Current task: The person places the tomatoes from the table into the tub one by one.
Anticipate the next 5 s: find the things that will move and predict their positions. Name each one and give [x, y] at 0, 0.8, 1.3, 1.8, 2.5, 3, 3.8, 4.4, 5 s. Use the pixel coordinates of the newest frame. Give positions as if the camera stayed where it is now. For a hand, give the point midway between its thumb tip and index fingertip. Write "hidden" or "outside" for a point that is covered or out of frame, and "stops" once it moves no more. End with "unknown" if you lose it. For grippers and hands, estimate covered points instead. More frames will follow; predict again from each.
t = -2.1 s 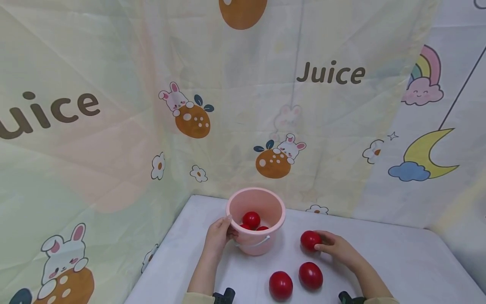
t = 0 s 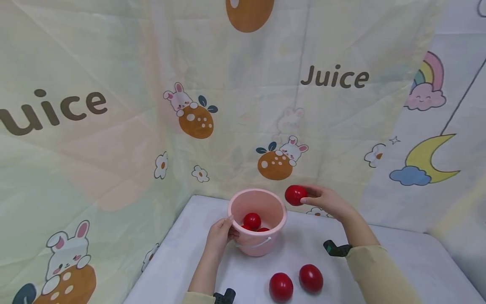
red tomato: [295, 195] [270, 192] [255, 199] [246, 206] [243, 215] stops
right hand: [302, 194] [274, 193] [258, 198] [250, 204] [247, 209] [248, 201] [301, 202] [312, 265] [312, 277]

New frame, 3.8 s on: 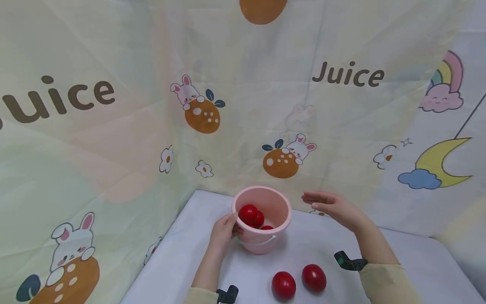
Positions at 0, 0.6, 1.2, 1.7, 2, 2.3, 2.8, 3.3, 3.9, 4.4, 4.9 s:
red tomato: [314, 278] [314, 278] [316, 278] [316, 278] [315, 278] [315, 276] [316, 272] [319, 261] [320, 242] [316, 228] [311, 215]
right hand: [308, 202] [316, 265] [315, 278] [316, 278] [315, 277] [316, 275] [317, 270] [320, 260] [320, 240] [318, 226] [311, 213]

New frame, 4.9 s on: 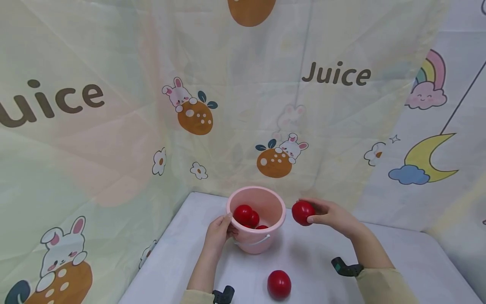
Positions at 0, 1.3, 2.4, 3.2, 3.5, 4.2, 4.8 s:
red tomato: [303, 213] [262, 198] [242, 211] stops
right hand: [304, 211] [262, 197] [242, 210] [239, 210] [244, 203] [290, 219] [290, 272]

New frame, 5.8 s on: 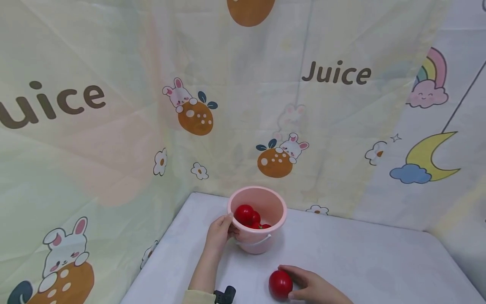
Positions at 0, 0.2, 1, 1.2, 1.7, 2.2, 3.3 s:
red tomato: [280, 284] [280, 284] [282, 282] [283, 279] [292, 260] [299, 235] [272, 202]
right hand: [286, 285] [284, 285] [287, 282] [288, 279] [296, 258] [304, 234] [277, 200]

